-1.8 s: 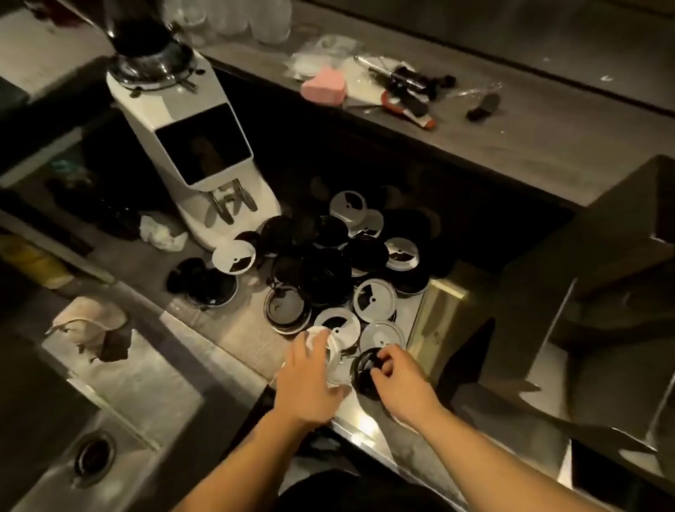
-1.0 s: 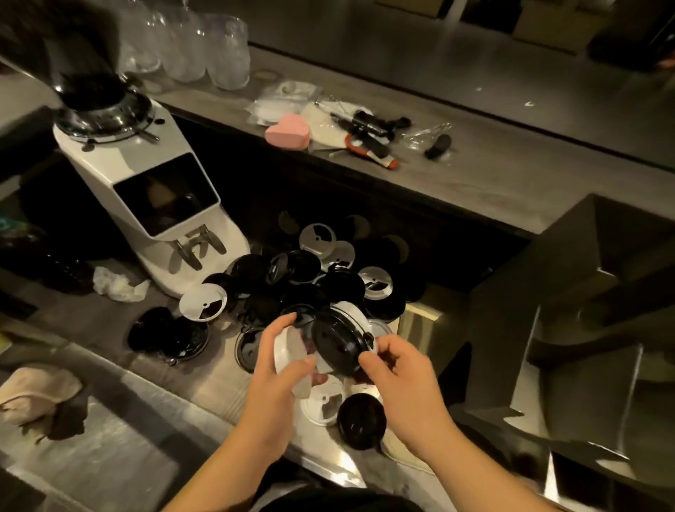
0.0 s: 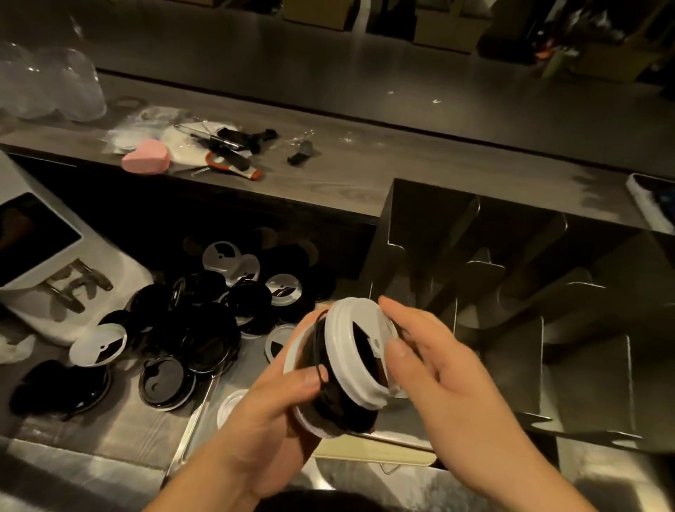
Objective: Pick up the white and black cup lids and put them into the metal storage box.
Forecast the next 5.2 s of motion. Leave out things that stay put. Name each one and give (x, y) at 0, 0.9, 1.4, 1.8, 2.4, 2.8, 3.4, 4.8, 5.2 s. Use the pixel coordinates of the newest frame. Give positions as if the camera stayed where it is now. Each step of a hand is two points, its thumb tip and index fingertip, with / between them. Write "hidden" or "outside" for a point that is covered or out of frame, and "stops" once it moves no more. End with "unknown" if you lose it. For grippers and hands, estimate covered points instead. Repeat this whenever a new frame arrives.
white cup lid: (299, 391) (288, 357) (295, 380) (339, 359) (446, 420) (481, 410) (423, 334) (415, 330) (403, 342)
black cup lid with plug: (332, 389) (304, 312) (319, 328) (350, 312) (501, 366) (544, 338) (459, 373) hidden hidden
white cup lid: (361, 352) (374, 349) hidden hidden hidden hidden (377, 366) stops
left hand: (322, 418)/(358, 336) (283, 310)/(324, 277) (301, 312)/(353, 296) (325, 288)/(355, 261) (474, 356)/(485, 364) (519, 359)/(511, 346) (461, 346)/(423, 281) (405, 321)/(409, 306) (353, 312)/(354, 295)
right hand: (388, 346)/(370, 296) (392, 362)/(377, 320) (389, 363)/(375, 341) (401, 344)/(396, 316) (479, 417)/(485, 315) (500, 393)/(548, 299) (462, 385)/(456, 334) (393, 374)/(417, 294) (396, 369)/(381, 296)

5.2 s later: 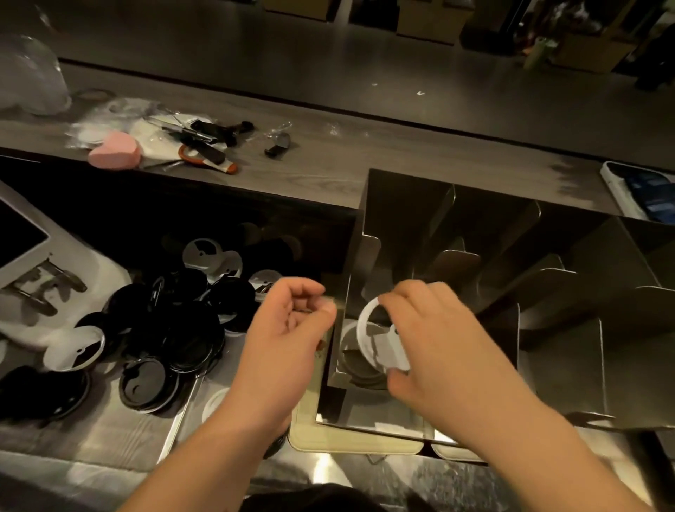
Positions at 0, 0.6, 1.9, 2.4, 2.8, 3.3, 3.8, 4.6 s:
white cup lid: (382, 334) hidden (373, 353) stops
white cup lid: (215, 405) (215, 405) (226, 407) (194, 427) (169, 418) (188, 404) (259, 388) (376, 336)
black cup lid: hidden hidden (253, 424) (257, 403) (255, 388) (233, 394) (357, 359) (625, 338)
white cup lid: (266, 383) (266, 383) (266, 383) (246, 389) (227, 396) (191, 397) (267, 388) (407, 339)
left hand: (330, 305)/(332, 289) (285, 310)/(282, 301) (227, 425)/(225, 368) (197, 401)/(201, 394) (141, 382)/(191, 381) (167, 350)/(227, 340) (271, 391)/(296, 306) (439, 395)/(408, 273)
right hand: (375, 361)/(360, 288) (370, 361)/(349, 311) (263, 413)/(265, 396) (271, 384)/(276, 373) (262, 386)/(264, 376) (246, 387)/(229, 376) (354, 363)/(347, 342) (638, 331)/(591, 283)

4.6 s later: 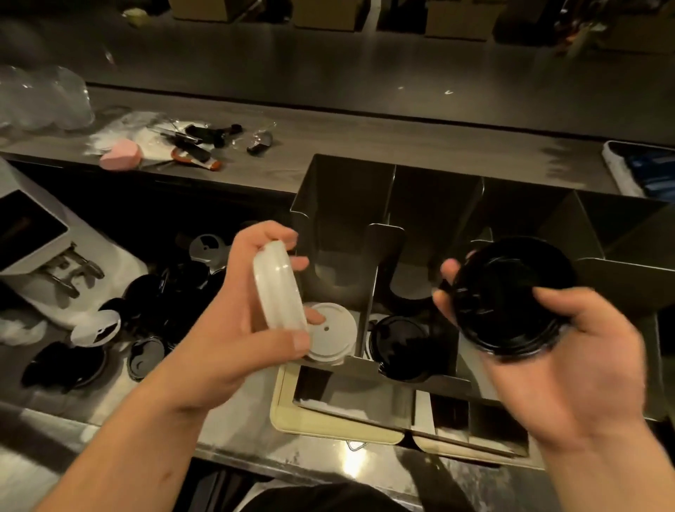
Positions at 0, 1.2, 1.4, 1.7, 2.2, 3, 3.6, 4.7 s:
white cup lid: (276, 296) (345, 335) (345, 334) (345, 332) (349, 332) hidden hidden hidden
black cup lid: (514, 298) (540, 315) (523, 325) (515, 342) (463, 353) (472, 352) hidden hidden
white cup lid: (287, 292) hidden hidden hidden hidden (323, 325) stops
left hand: (313, 344)/(292, 234) (322, 351)/(358, 295) (334, 360)/(363, 290) (332, 347)/(357, 308) (327, 337)/(360, 294) (246, 279)/(263, 277) (182, 349)/(168, 304) (184, 318)/(184, 310)
right hand: (533, 293)/(495, 247) (516, 352)/(543, 263) (480, 364)/(544, 272) (486, 372)/(525, 294) (463, 376)/(470, 328) (485, 312)/(479, 292) (218, 359)/(219, 353) (248, 340)/(251, 333)

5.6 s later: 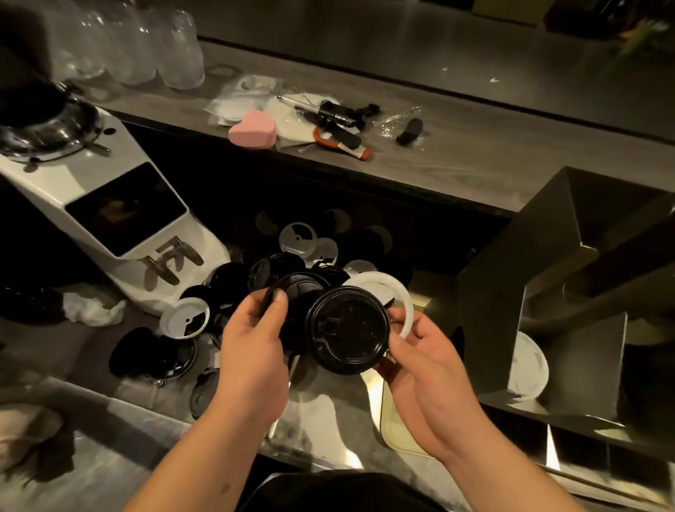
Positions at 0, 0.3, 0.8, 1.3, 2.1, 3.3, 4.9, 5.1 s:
white cup lid: (382, 300) (420, 294) (557, 321) (627, 359) (536, 351) hidden hidden hidden
black cup lid: (347, 329) (374, 327) (483, 349) (526, 368) (434, 308) outside outside outside
black cup lid: (293, 306) (330, 314) hidden hidden hidden (623, 408) outside outside
left hand: (283, 291)/(293, 286) (319, 296)/(341, 295) (487, 365)/(467, 320) (539, 372)/(516, 338) (423, 306)/(430, 277) outside outside outside
right hand: (382, 333)/(380, 313) (421, 334)/(424, 303) (547, 374)/(626, 295) (595, 438)/(603, 328) (533, 379)/(535, 303) outside outside/(673, 365) outside

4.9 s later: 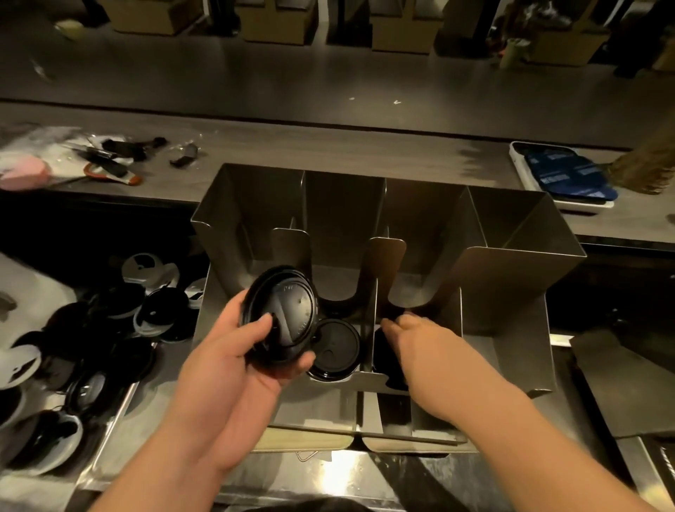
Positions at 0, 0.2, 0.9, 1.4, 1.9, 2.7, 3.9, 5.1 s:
black cup lid: (281, 315) (251, 326) (326, 361) (435, 314) (390, 349) (399, 350) stops
stack of black cup lids: (24, 439) (24, 439) (24, 439) (24, 439) (24, 439) (24, 439) (21, 420) (22, 304)
white cup lid: hidden hidden hidden hidden hidden hidden (149, 318) (96, 256)
left hand: (280, 319)/(287, 288) (293, 299)/(318, 308) unknown
right hand: (400, 360)/(372, 310) (385, 341)/(370, 315) (315, 444)/(339, 304) (427, 355)/(438, 267) (397, 361)/(398, 335) (394, 328)/(384, 291) (152, 334)/(153, 318) (119, 250)/(102, 256)

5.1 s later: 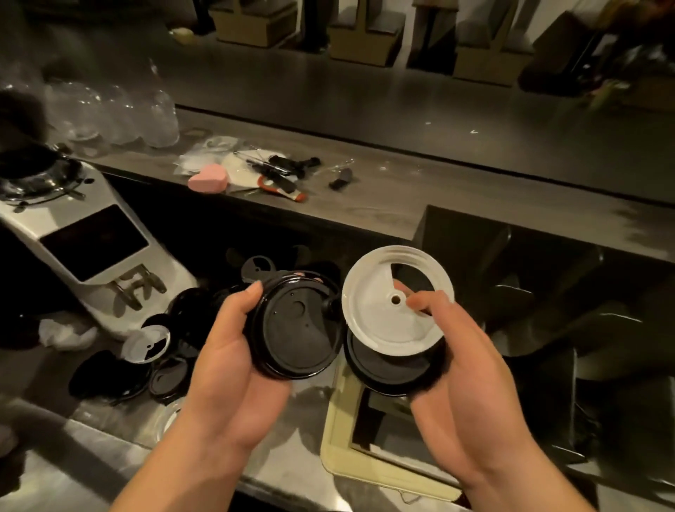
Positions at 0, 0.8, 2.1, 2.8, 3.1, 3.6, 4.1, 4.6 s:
stack of black cup lids: (296, 324) (519, 450) (293, 340) (340, 363) (467, 413) (473, 377) (476, 353) (507, 383)
white cup lid: (397, 300) (617, 352) (410, 364) (407, 373) hidden hidden hidden hidden
black cup lid with plug: (394, 364) (604, 416) (354, 297) (398, 306) (529, 386) (649, 348) outside (563, 395)
left hand: (258, 288)/(306, 279) (481, 383)/(513, 375) (277, 298)/(312, 301) (309, 313)/(359, 300) (440, 358)/(471, 361) unknown
right hand: (430, 301)/(396, 299) outside/(593, 348) (417, 389)/(411, 331) (406, 380)/(401, 337) (561, 425)/(546, 317) (668, 403)/(641, 297) outside (549, 437)/(541, 340)

